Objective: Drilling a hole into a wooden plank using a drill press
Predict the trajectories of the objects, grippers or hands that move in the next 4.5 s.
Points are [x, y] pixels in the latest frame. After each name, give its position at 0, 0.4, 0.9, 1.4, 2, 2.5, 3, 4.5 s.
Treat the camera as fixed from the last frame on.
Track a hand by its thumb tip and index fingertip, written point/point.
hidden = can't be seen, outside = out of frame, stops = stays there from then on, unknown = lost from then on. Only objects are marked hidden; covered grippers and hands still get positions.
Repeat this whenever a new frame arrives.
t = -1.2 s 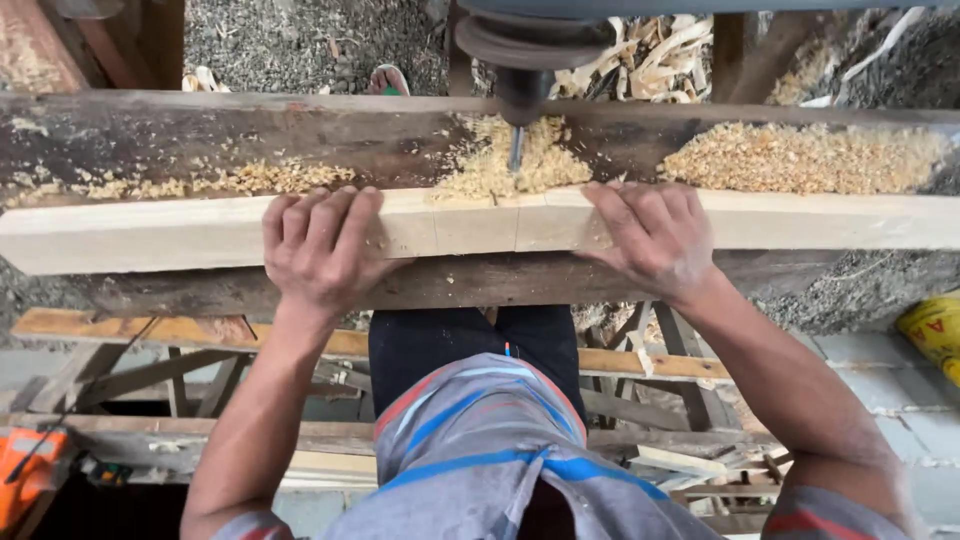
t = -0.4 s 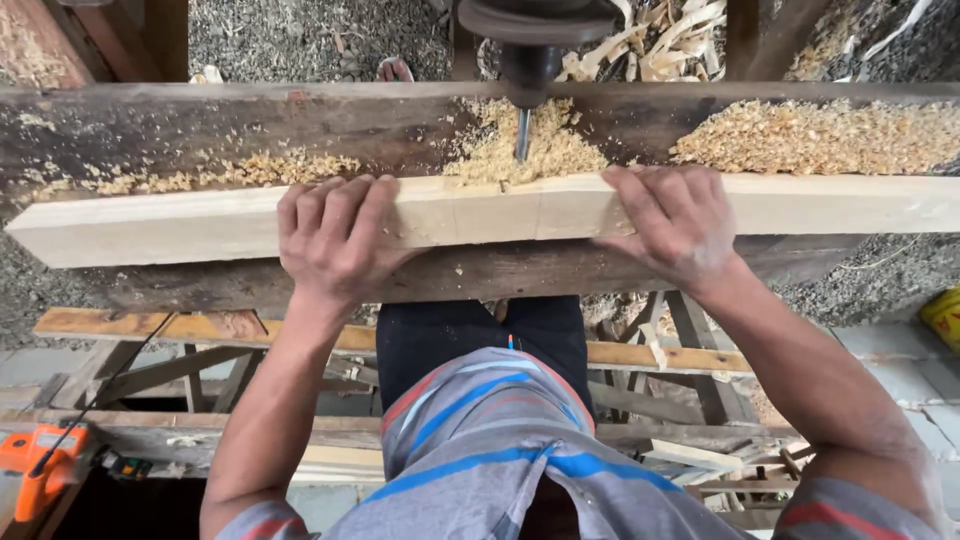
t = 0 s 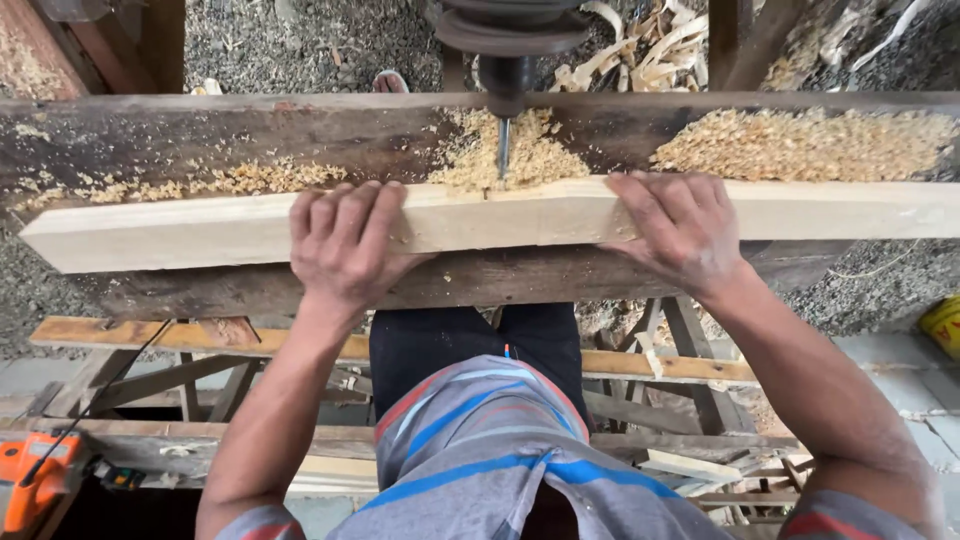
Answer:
long pale wooden plank: [513, 214] [543, 212] [492, 217] [502, 217] [498, 225] [514, 279] [278, 428] [417, 399]
left hand: [444, 233]/[393, 187] [472, 227]/[430, 181] [428, 233]/[375, 192] [422, 235]/[380, 194] [409, 224]/[378, 201] [456, 310]/[413, 266] outside [306, 457]/[377, 428]
right hand: [599, 241]/[613, 175] [631, 238]/[650, 180] [574, 242]/[589, 183] [587, 240]/[601, 178] [579, 244]/[597, 189] [606, 292]/[627, 236] [506, 476]/[533, 376] [612, 386]/[610, 370]

